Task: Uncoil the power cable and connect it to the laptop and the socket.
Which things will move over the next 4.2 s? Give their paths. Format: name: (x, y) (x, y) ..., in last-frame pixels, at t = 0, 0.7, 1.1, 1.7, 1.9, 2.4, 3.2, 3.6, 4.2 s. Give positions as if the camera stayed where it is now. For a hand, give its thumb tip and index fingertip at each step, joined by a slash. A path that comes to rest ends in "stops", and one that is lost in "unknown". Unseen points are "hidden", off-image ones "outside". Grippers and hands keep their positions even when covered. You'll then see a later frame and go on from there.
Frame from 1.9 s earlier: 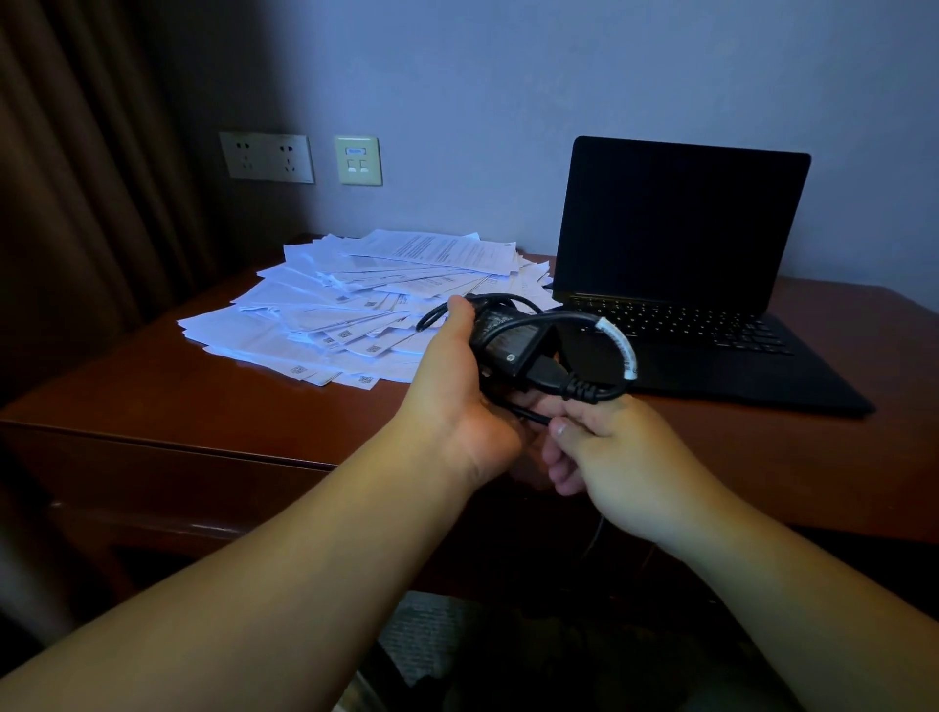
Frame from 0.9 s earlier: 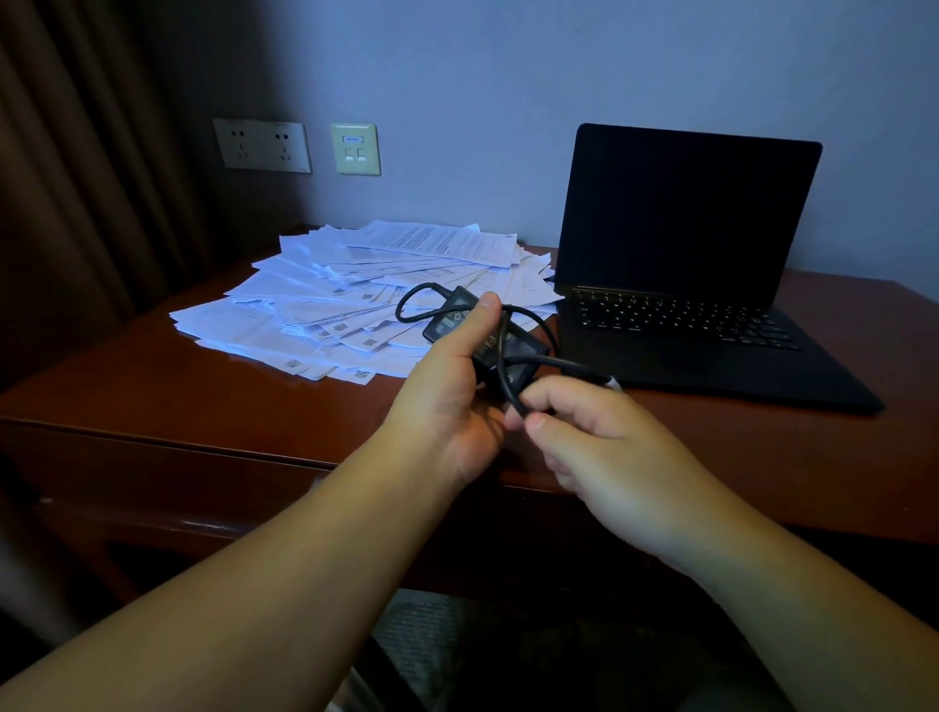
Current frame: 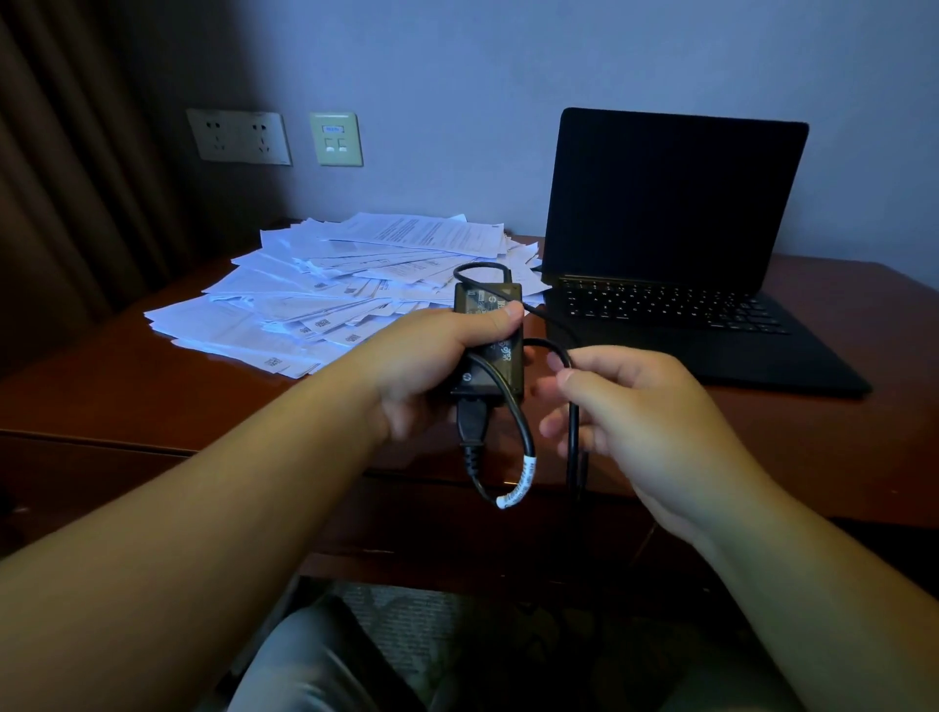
black laptop power adapter with cable: (489, 344) (512, 338) (499, 331) (468, 295) (477, 290) (478, 301) (485, 272) (475, 258) (568, 314)
left hand: (531, 322)/(547, 358) (545, 295)/(548, 333) (506, 281)/(514, 322) (460, 237)/(495, 282) (471, 251)/(509, 286) (468, 272)/(520, 311) (493, 239)/(495, 252) (495, 218)/(487, 248) (595, 316)/(568, 312)
right hand: (555, 379)/(531, 365) (533, 388)/(531, 368) unknown

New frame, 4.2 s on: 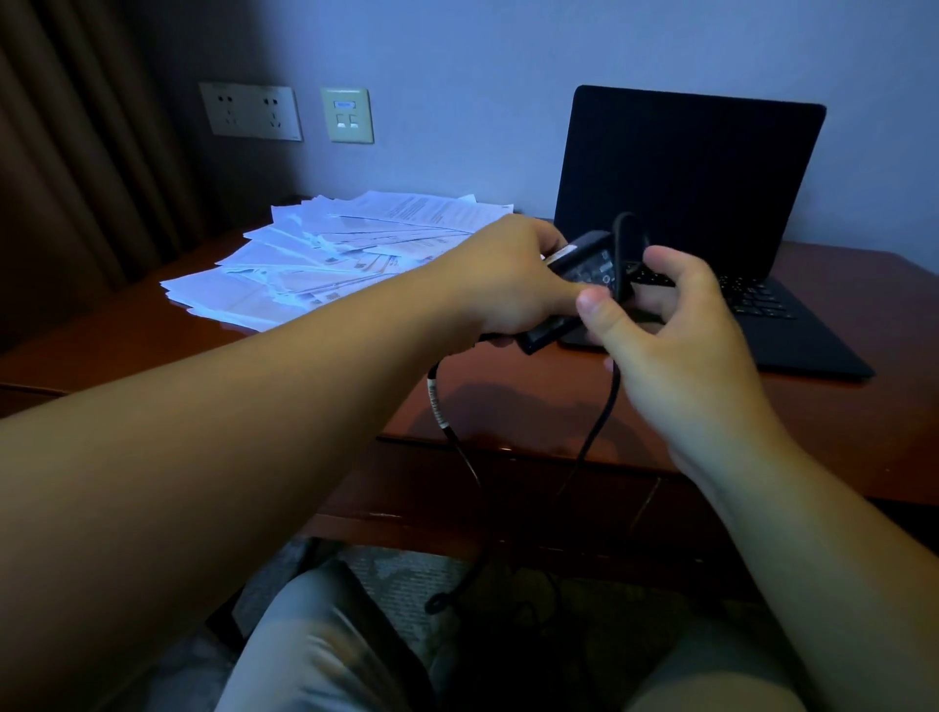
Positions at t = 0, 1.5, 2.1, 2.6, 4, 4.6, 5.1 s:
black laptop power adapter with cable: (574, 286) (688, 262) (799, 203) (762, 263) (802, 6) outside outside
left hand: (600, 289)/(574, 285) (662, 268)/(697, 199) (582, 235)/(561, 243) (573, 220)/(557, 224) outside outside outside
right hand: (575, 287)/(640, 243) (676, 313)/(730, 146) (789, 271)/(838, 138) (739, 331)/(740, 238) (806, 51)/outside outside outside

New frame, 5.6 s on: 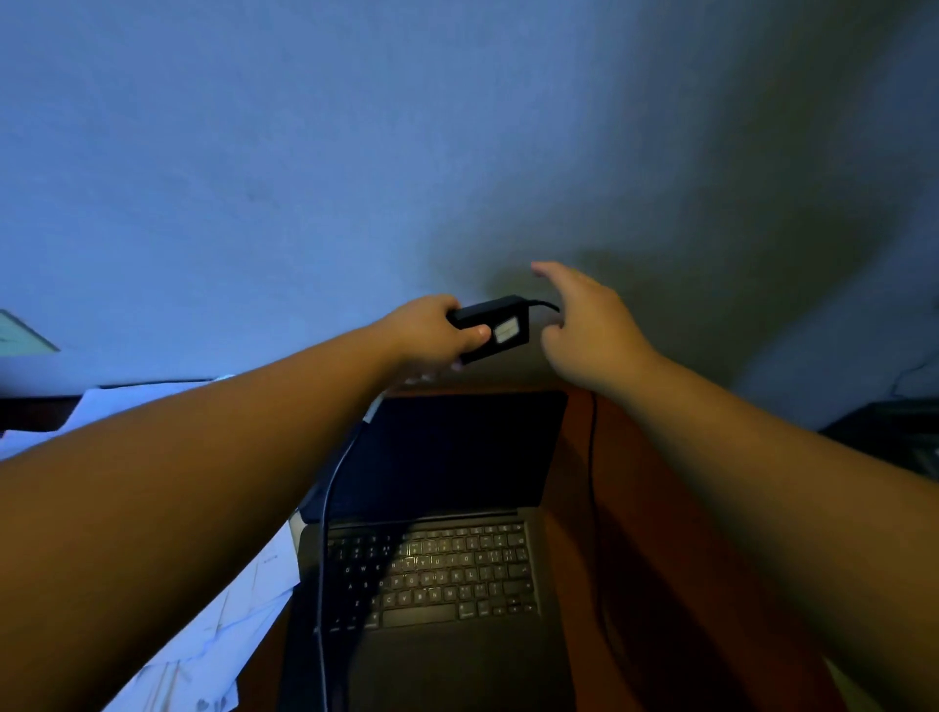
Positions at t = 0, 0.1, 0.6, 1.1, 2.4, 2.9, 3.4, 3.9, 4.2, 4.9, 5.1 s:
black laptop power adapter with cable: (491, 326) (492, 324) (463, 329) (375, 339) (407, 388) (403, 412) (414, 407) (244, 570) (244, 570) (260, 587) (259, 625)
left hand: (486, 324)/(469, 330) (487, 321)/(471, 330) (429, 351)/(414, 330) (249, 394)/(214, 455) (328, 394)/(336, 400) (349, 414)/(352, 415) (344, 403)/(353, 397) (244, 380)/(252, 373) (166, 469)/(170, 453) outside outside
right hand: (557, 323)/(533, 260) (518, 342)/(487, 264) (456, 348)/(444, 309) (380, 361)/(356, 325) (402, 407)/(397, 373) (405, 426)/(392, 394) (392, 398)/(388, 375) (317, 347)/(321, 321) (217, 422)/(214, 387) outside outside

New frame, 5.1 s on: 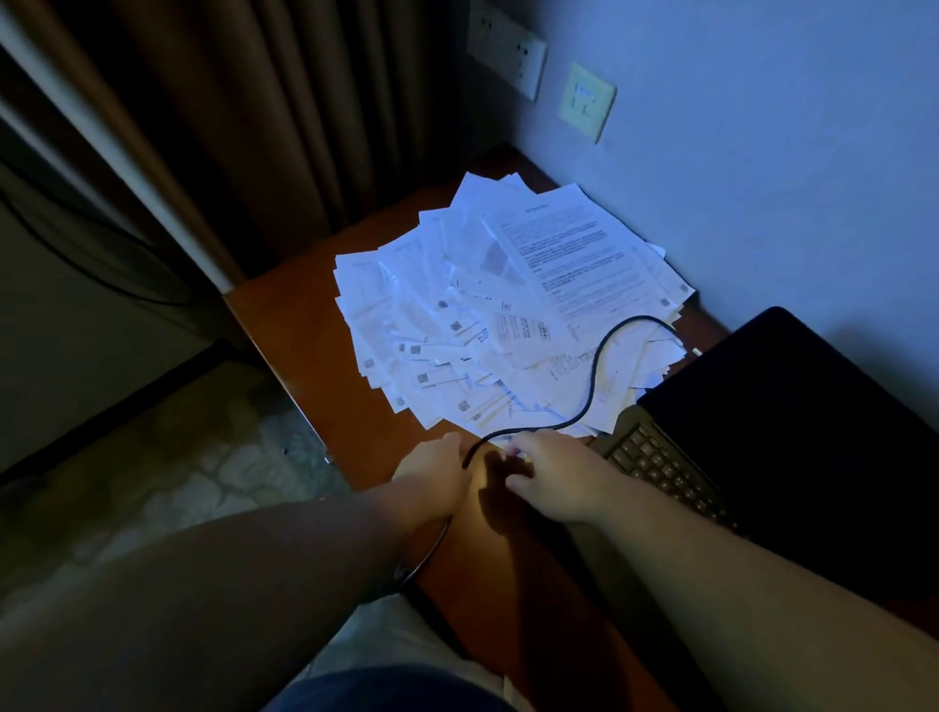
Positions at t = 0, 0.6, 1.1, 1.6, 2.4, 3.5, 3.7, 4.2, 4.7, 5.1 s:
black laptop power adapter with cable: (543, 427) (529, 437) (516, 408) (546, 313) (629, 228) (582, 176) (584, 161) (551, 193) (599, 241) (577, 268)
left hand: (463, 465)/(459, 450) (447, 484)/(454, 477) (438, 441)/(453, 456) (532, 313)/(537, 322) (601, 182)/(588, 217) (527, 138)/(534, 144) (529, 118)/(533, 127) (475, 203)/(482, 198) (569, 255)/(598, 214) (551, 261)/(579, 206)
right hand: (505, 475)/(504, 453) (498, 493)/(504, 472) (450, 520)/(433, 490) (452, 406)/(429, 416) (606, 204)/(575, 193) (584, 223)/(601, 184) (592, 212)/(604, 182) (577, 216)/(578, 191) (591, 256)/(588, 277) (579, 286)/(605, 238)

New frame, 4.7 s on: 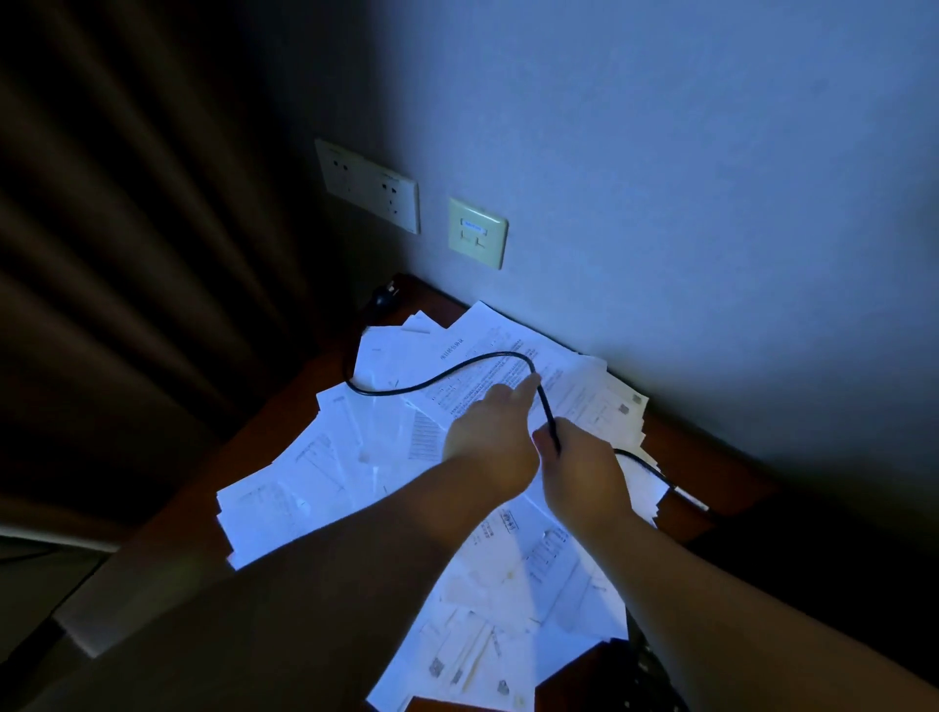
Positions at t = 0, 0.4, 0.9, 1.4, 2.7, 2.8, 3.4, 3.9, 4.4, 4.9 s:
black laptop power adapter with cable: (540, 391) (525, 427) (525, 427) (525, 427) outside outside outside outside outside outside
left hand: (514, 430)/(531, 368) (495, 448)/(507, 369) (574, 496)/(594, 417) outside/(806, 671) outside outside outside outside outside unknown
right hand: (540, 425)/(543, 452) (536, 465)/(548, 395) (601, 520)/(617, 463) outside outside outside outside outside outside outside

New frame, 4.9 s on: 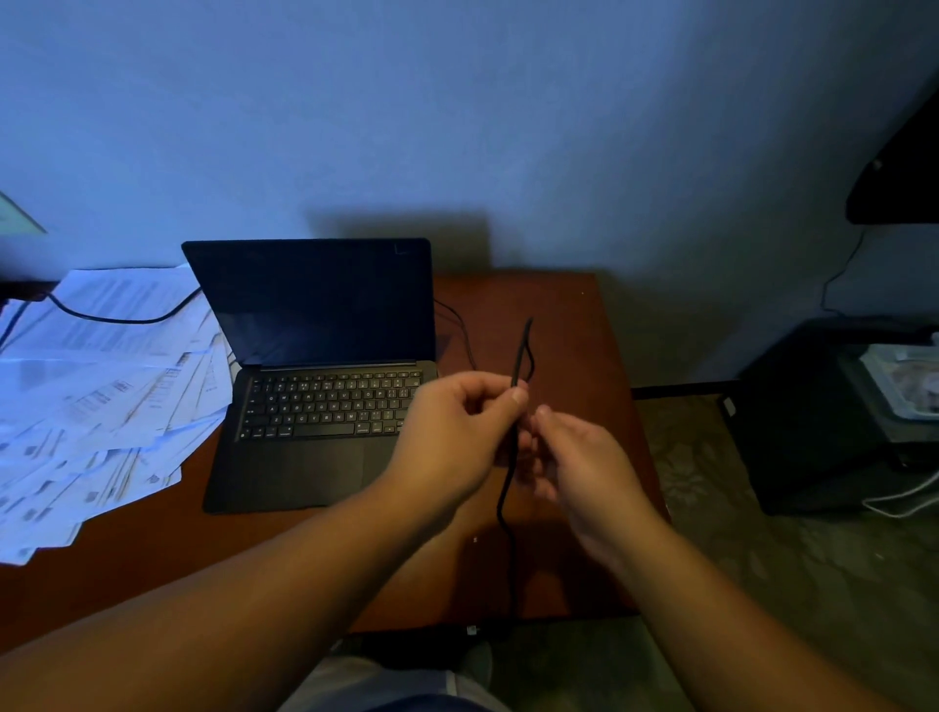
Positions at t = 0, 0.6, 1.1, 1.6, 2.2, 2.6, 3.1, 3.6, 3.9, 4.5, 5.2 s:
black laptop power adapter with cable: (516, 379) (547, 383) (549, 376) (540, 347) (558, 402) (511, 398) (554, 369) (553, 385) (507, 352) (521, 339) (571, 408)
left hand: (518, 393)/(531, 395) (521, 351)/(544, 385) (544, 428)/(556, 418) (508, 260)/(518, 269) (536, 452)/(556, 474) (505, 362)/(526, 367) (527, 313)/(546, 333) (532, 403)/(544, 437) (505, 360)/(532, 364) (526, 314)/(543, 293) (559, 321)/(558, 333)
right hand: (535, 407)/(507, 430) (534, 391)/(525, 391) (563, 310)/(547, 314) (534, 385)/(514, 415) (577, 312)/(555, 325) (547, 379)/(505, 402) (550, 387)/(535, 402) (616, 302)/(601, 303) (592, 335)/(551, 350) (524, 469)/(530, 411) (523, 418)/(516, 408)

